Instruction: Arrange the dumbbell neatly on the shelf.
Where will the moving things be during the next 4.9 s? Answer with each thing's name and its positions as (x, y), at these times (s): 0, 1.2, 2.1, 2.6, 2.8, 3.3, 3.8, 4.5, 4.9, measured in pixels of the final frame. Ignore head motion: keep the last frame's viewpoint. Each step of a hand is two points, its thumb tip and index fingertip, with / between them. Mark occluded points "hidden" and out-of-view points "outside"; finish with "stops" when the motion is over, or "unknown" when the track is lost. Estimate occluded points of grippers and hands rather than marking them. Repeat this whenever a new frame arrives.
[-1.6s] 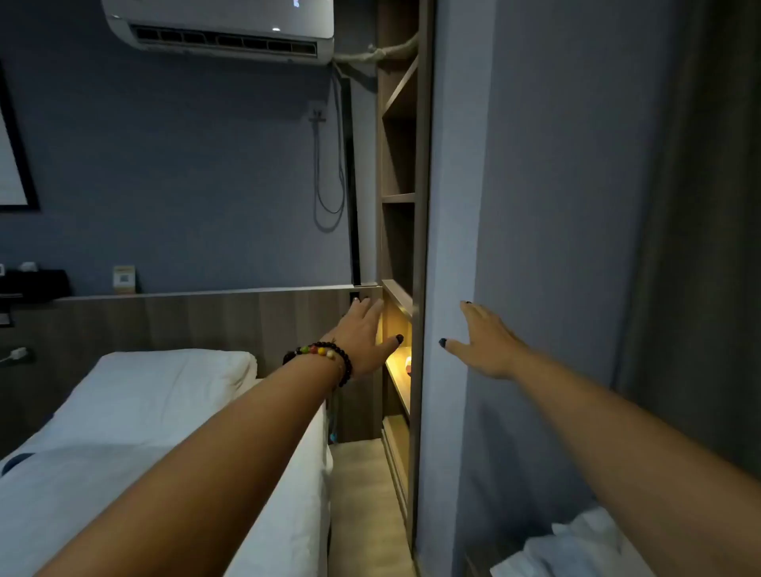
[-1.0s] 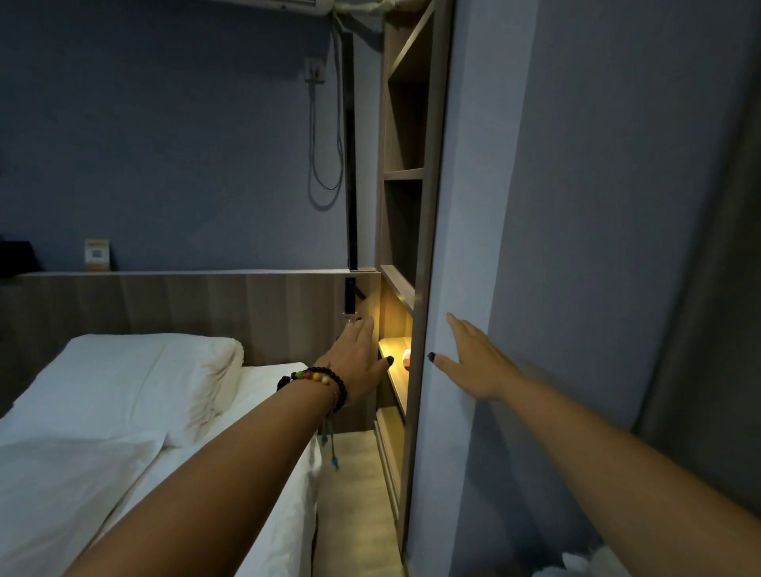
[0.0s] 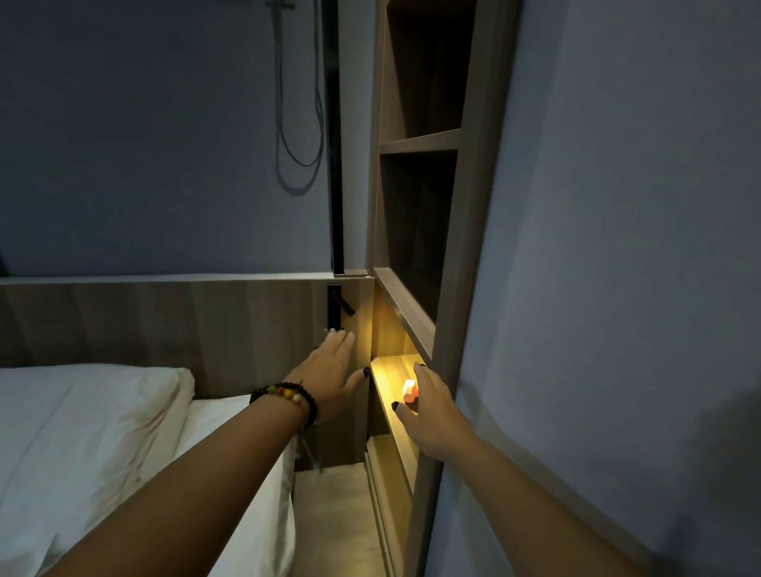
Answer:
pink dumbbell: hidden (441, 400) (441, 400) (441, 400) (441, 400) (441, 400) (441, 400) (441, 402) (446, 434)
left hand: (365, 369)/(351, 326) (355, 320)/(354, 300) (376, 326)/(380, 311) (361, 356)/(369, 333) (350, 359)/(360, 336) (356, 369)/(355, 334) (398, 399)/(405, 365) (410, 405)/(416, 382) (410, 405)/(417, 383)
right hand: (392, 402)/(411, 359) (371, 335)/(384, 317) (379, 340)/(393, 328) (368, 364)/(383, 349) (362, 377)/(377, 361) (374, 397)/(394, 386) (423, 412)/(444, 402) (433, 403)/(447, 400) (444, 415)/(449, 424)

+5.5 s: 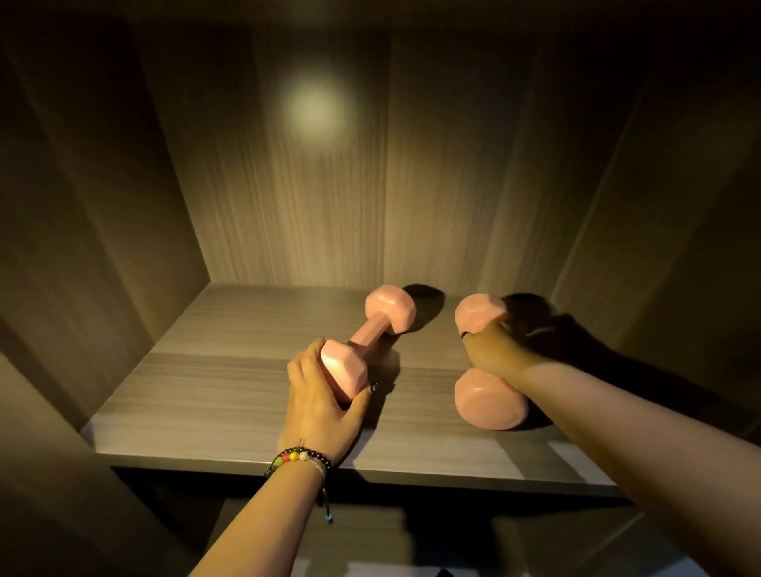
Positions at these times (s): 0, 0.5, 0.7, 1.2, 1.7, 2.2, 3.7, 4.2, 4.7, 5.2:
pink dumbbell: (369, 334) (301, 339) (249, 334) (201, 307) (204, 292) (206, 290) (201, 293) stops
pink dumbbell: (485, 358) (477, 354) (477, 354) (477, 354) (477, 354) (477, 354) (428, 346) (307, 362) (268, 312) (252, 297)
left hand: (369, 392)/(326, 341) (297, 395)/(247, 356) (251, 390)/(207, 344) (207, 361)/(156, 312) (187, 342)/(182, 305) (212, 337)/(183, 285) (427, 393)/(409, 356) (333, 431)/(308, 371) (255, 367)/(233, 313) (246, 346)/(225, 306)
right hand: (471, 338)/(483, 319) (331, 402)/(340, 350) (285, 403)/(287, 365) (261, 368)/(268, 328) (256, 364)/(266, 328) (278, 355)/(278, 332) (449, 358)/(440, 371) (337, 410)/(320, 343) (318, 371)/(296, 327) (279, 354)/(258, 303)

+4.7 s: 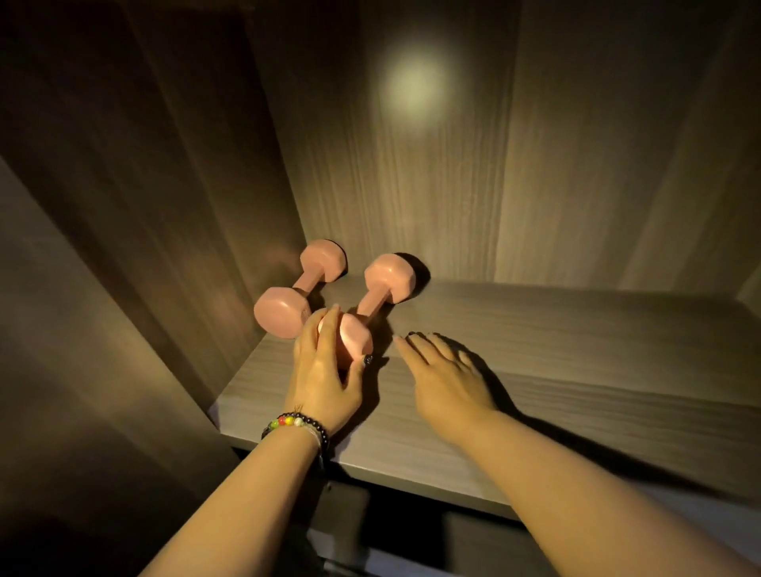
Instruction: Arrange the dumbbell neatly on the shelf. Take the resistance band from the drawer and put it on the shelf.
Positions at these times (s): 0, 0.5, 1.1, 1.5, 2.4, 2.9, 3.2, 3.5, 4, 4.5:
pink dumbbell: (370, 305) (353, 289) (350, 285) (352, 289) (352, 289) (352, 289) (352, 289) (352, 289) hidden hidden
left hand: (358, 363)/(337, 306) (348, 340)/(329, 298) (349, 333)/(320, 289) (361, 365)/(297, 312) outside/(599, 562) outside unknown
right hand: (424, 373)/(400, 323) (380, 350)/(360, 296) (378, 352)/(355, 292) (390, 370)/(397, 323) outside unknown

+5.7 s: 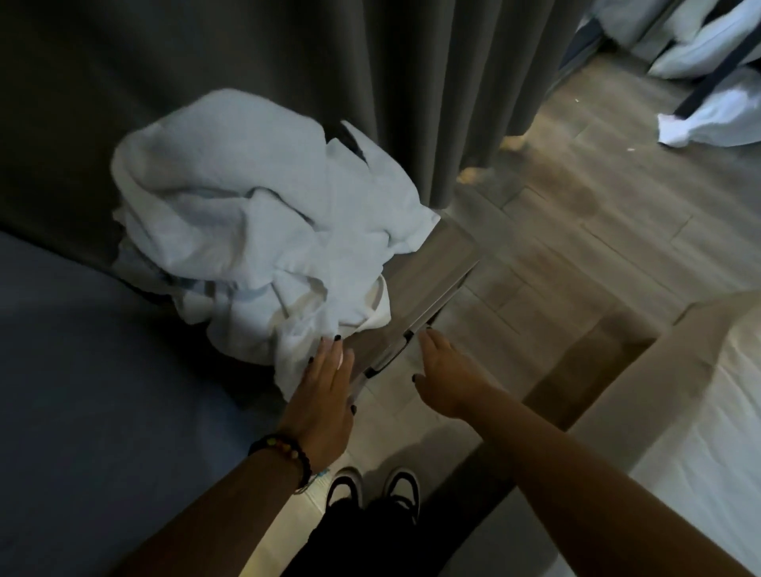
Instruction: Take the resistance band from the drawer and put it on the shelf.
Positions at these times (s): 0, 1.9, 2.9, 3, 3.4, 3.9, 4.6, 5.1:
wooden drawer: (389, 350) (415, 391) (453, 448) stops
folded pink loop resistance band: hidden (397, 355) (411, 387) (413, 385) (417, 394) (421, 401) (449, 388) (473, 380)
pink band with heart-shaped handles: hidden hidden (406, 423) (406, 423) (406, 423) (406, 423) (405, 403) (410, 395)
left hand: (356, 401)/(346, 339) (390, 422)/(390, 399) (399, 415)/(394, 368) (408, 413)/(402, 368) (397, 408)/(393, 404) (408, 405)/(413, 411) (397, 438)/(398, 441) (400, 397)/(402, 391)
right hand: (414, 376)/(420, 325) (422, 419)/(404, 384) (452, 453)/(444, 425) (451, 454)/(445, 427) (447, 451)/(445, 428) (427, 381)/(422, 385) (452, 368)/(447, 369) (443, 386)/(455, 355)

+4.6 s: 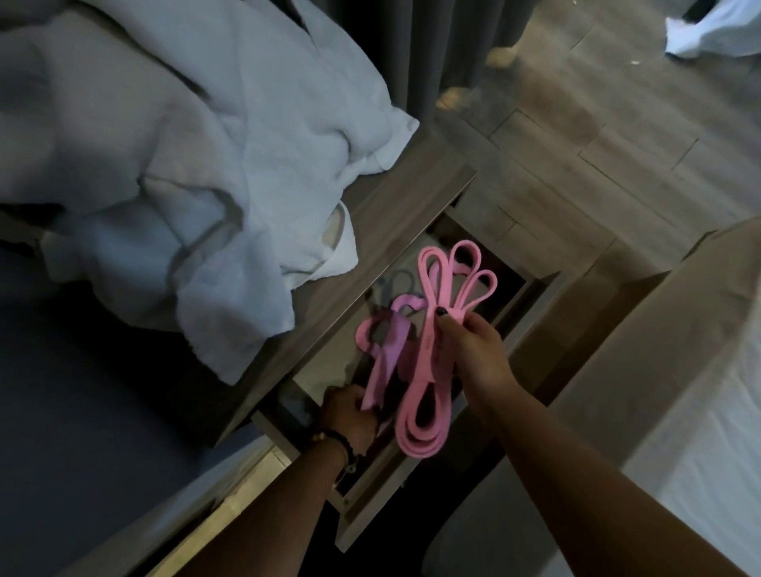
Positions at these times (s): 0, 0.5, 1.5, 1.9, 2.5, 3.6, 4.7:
folded pink loop resistance band: (436, 345) (467, 333) (389, 373) hidden hidden hidden hidden
pink band with heart-shaped handles: (383, 366) (384, 359) (198, 296) hidden hidden hidden hidden
left hand: (375, 408)/(376, 412) (370, 363)/(372, 354) (165, 298)/(230, 250) unknown
right hand: (439, 319)/(433, 321) (429, 344)/(443, 302) (313, 472)/(333, 354) unknown

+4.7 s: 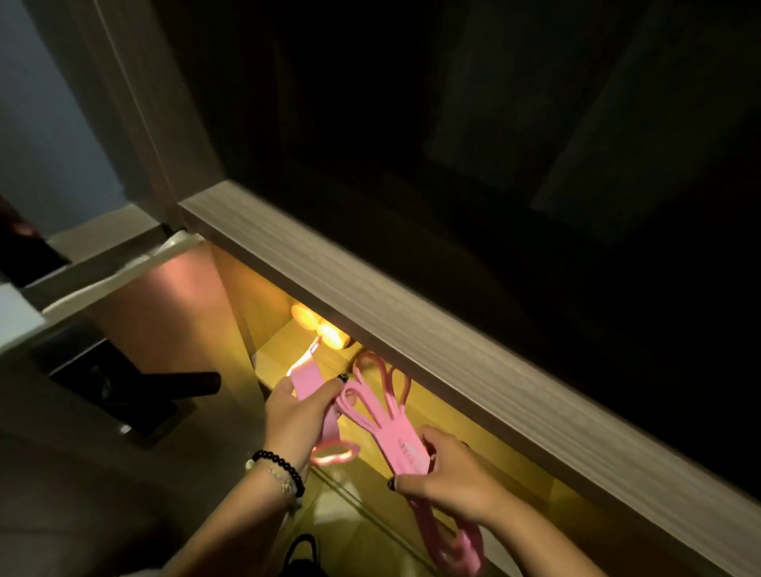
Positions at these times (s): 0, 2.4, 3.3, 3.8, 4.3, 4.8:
folded pink loop resistance band: (405, 450) (363, 346) stops
pink band with heart-shaped handles: (309, 383) (331, 396) (357, 391) (335, 417) (331, 405) (337, 411)
left hand: (343, 381)/(330, 380) (347, 407)/(347, 411) (316, 353)/(308, 344) (302, 380)/(288, 363) (293, 383)/(268, 387) (398, 461)/(399, 408)
right hand: (388, 483)/(398, 450) (362, 357)/(362, 350) (378, 431)/(379, 400) (378, 457)/(378, 430) (376, 458)/(381, 434) (394, 488)/(408, 444)

